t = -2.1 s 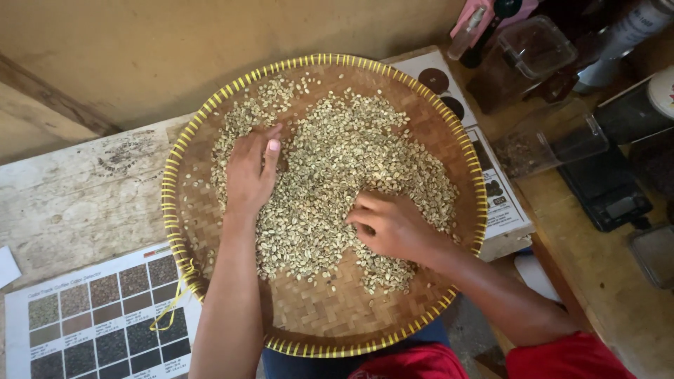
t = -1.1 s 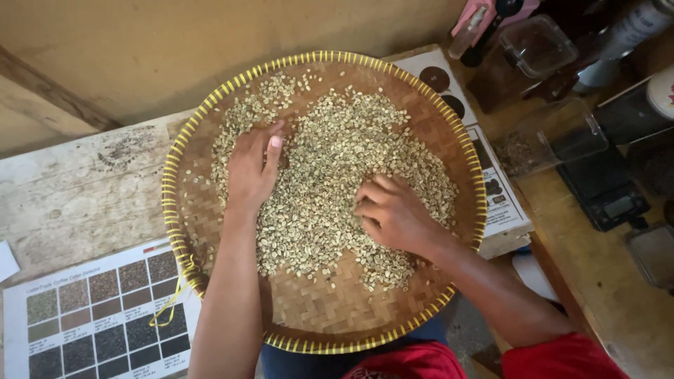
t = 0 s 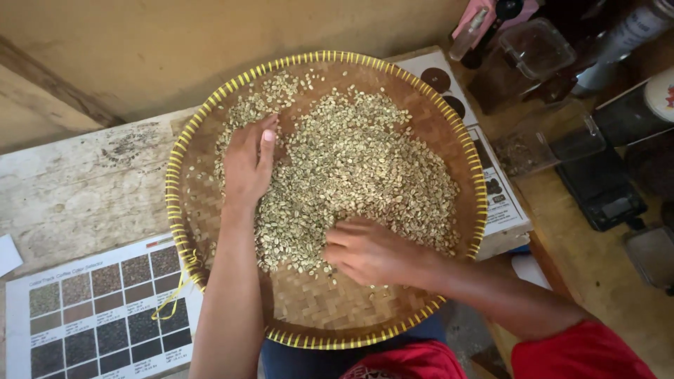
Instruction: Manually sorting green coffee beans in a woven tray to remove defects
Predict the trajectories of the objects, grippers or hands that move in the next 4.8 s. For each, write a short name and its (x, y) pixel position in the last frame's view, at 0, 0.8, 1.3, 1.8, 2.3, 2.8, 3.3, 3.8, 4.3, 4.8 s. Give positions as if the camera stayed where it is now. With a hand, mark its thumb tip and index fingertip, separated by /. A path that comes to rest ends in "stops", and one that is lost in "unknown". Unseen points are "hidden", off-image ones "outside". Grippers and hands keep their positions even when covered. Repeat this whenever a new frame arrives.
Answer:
left hand: (270, 131)/(277, 116) (274, 133)/(281, 120) (276, 132)/(283, 119) (196, 127)/(209, 105) (184, 131)/(200, 109) (263, 142)/(247, 122) (314, 150)/(315, 132) (277, 134)/(284, 122) stops
right hand: (338, 260)/(332, 259) (348, 269)/(334, 277) (379, 224)/(374, 233) (314, 248)/(313, 247) (261, 228)/(264, 238) (315, 178)/(314, 166) (338, 173)/(331, 175) (314, 224)/(311, 229) (342, 270)/(343, 275) (343, 275)/(334, 271)

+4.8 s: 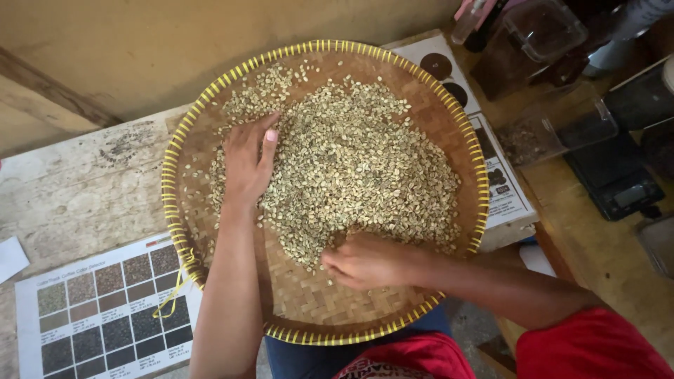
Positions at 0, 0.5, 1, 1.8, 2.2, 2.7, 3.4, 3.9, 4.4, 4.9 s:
left hand: (272, 133)/(278, 114) (267, 130)/(277, 111) (271, 133)/(280, 114) (261, 131)/(273, 112) (223, 126)/(234, 103) (217, 128)/(221, 106) (332, 160)/(326, 145) (298, 141)/(298, 139) (282, 131)/(287, 124) (268, 139)/(276, 114)
right hand: (339, 272)/(331, 268) (411, 204)/(403, 197) (592, 92)/(574, 102) (400, 235)/(401, 239) (294, 312)/(270, 282) (299, 179)/(300, 153) (367, 134)/(365, 116) (363, 183)/(348, 171) (385, 241)/(355, 170) (317, 214)/(283, 199)

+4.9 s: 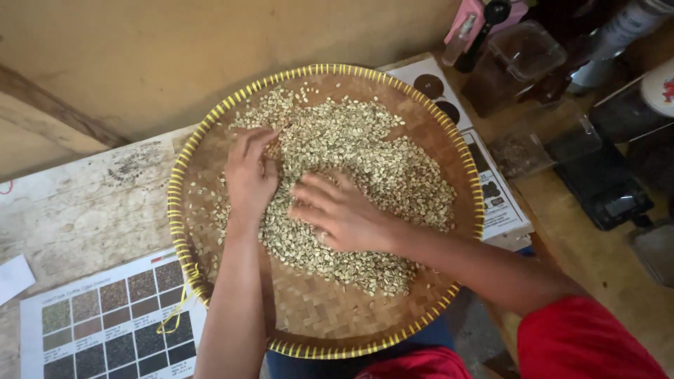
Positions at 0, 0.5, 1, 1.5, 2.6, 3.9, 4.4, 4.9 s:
left hand: (270, 156)/(277, 132) (326, 175)/(323, 154) (321, 189)/(323, 166) (298, 167)/(299, 146) stops
right hand: (318, 227)/(285, 212) (346, 175)/(337, 176) (349, 166)/(345, 166) (312, 248)/(303, 246) (301, 242)/(299, 240) (350, 282)/(356, 283) (344, 281)/(356, 283) (346, 286)/(342, 279)

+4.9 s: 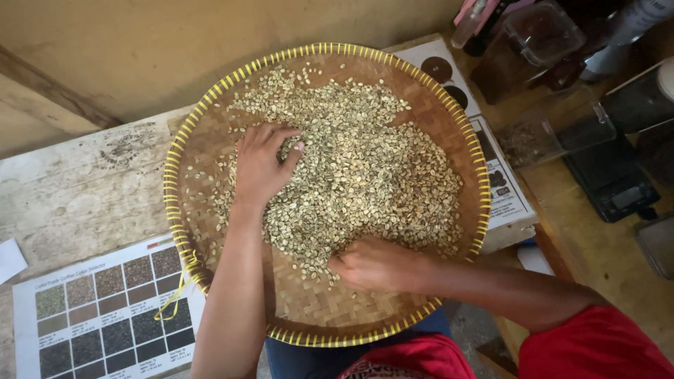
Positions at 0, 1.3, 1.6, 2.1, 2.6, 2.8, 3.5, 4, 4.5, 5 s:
right hand: (349, 275)/(344, 269) (343, 270)/(348, 272) (351, 272)/(342, 271) (353, 234)/(351, 239) (333, 198)/(325, 200) (315, 204)/(305, 201) (343, 183)/(336, 177) (324, 188)/(323, 188) (342, 179)/(340, 181) (340, 167)/(337, 165)

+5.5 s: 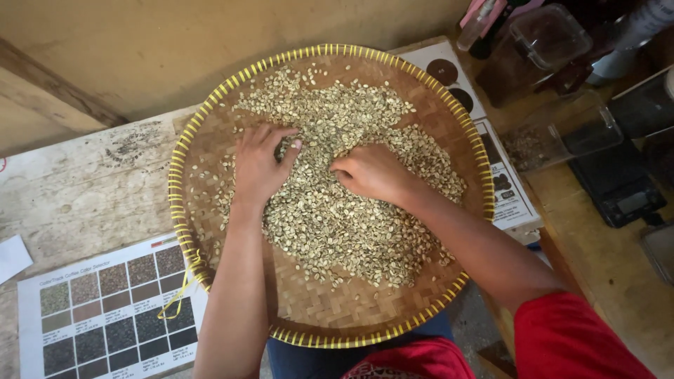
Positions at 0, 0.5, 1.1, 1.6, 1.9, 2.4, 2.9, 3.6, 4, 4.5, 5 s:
left hand: (298, 146)/(298, 133) (298, 146)/(298, 134) (299, 145)/(298, 133) (299, 144)/(297, 133) (298, 144)/(298, 133) (298, 145)/(298, 134) (299, 144)/(299, 133) (300, 143)/(299, 133) (297, 143)/(297, 131) (277, 141)/(279, 148) (289, 136)/(287, 127)
right hand: (341, 177)/(335, 178) (345, 175)/(332, 175) (336, 156)/(330, 153) (352, 133)/(349, 143) (329, 171)/(329, 176) (327, 180)/(326, 181) (333, 149)/(325, 155) (336, 151)/(335, 162) (331, 178)/(330, 178) (335, 172)/(332, 169) (332, 157)/(326, 153)

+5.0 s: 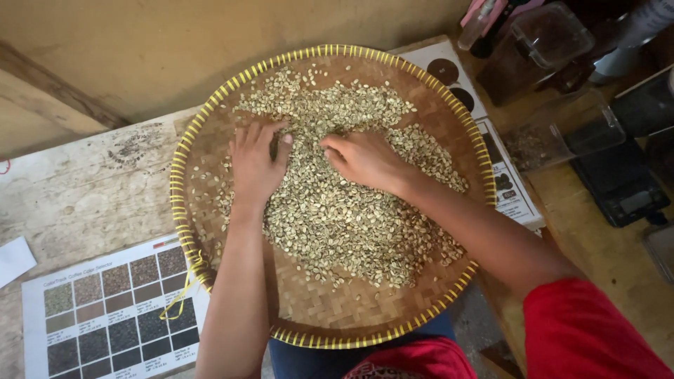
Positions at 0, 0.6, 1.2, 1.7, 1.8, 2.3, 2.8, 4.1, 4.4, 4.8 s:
pile of green coffee beans: (344, 179) (344, 179) (344, 179) (344, 179) (344, 179) (344, 179) (344, 179) (342, 169) (348, 162) (351, 167)
left hand: (288, 137)/(287, 128) (290, 140)/(289, 132) (290, 140)/(291, 134) (291, 140)/(293, 134) (291, 140)/(292, 133) (292, 141)/(293, 132) (290, 140)/(292, 133) (230, 123)/(237, 113) (234, 126)/(237, 119) (258, 130)/(257, 121)
right hand: (332, 158)/(325, 155) (309, 156)/(307, 151) (324, 128)/(315, 136) (347, 167)/(342, 176) (352, 193)/(347, 207) (562, 111)/(543, 125) (527, 116)/(521, 108) (275, 277)/(258, 255) (260, 198)/(250, 172) (327, 186)/(323, 164)

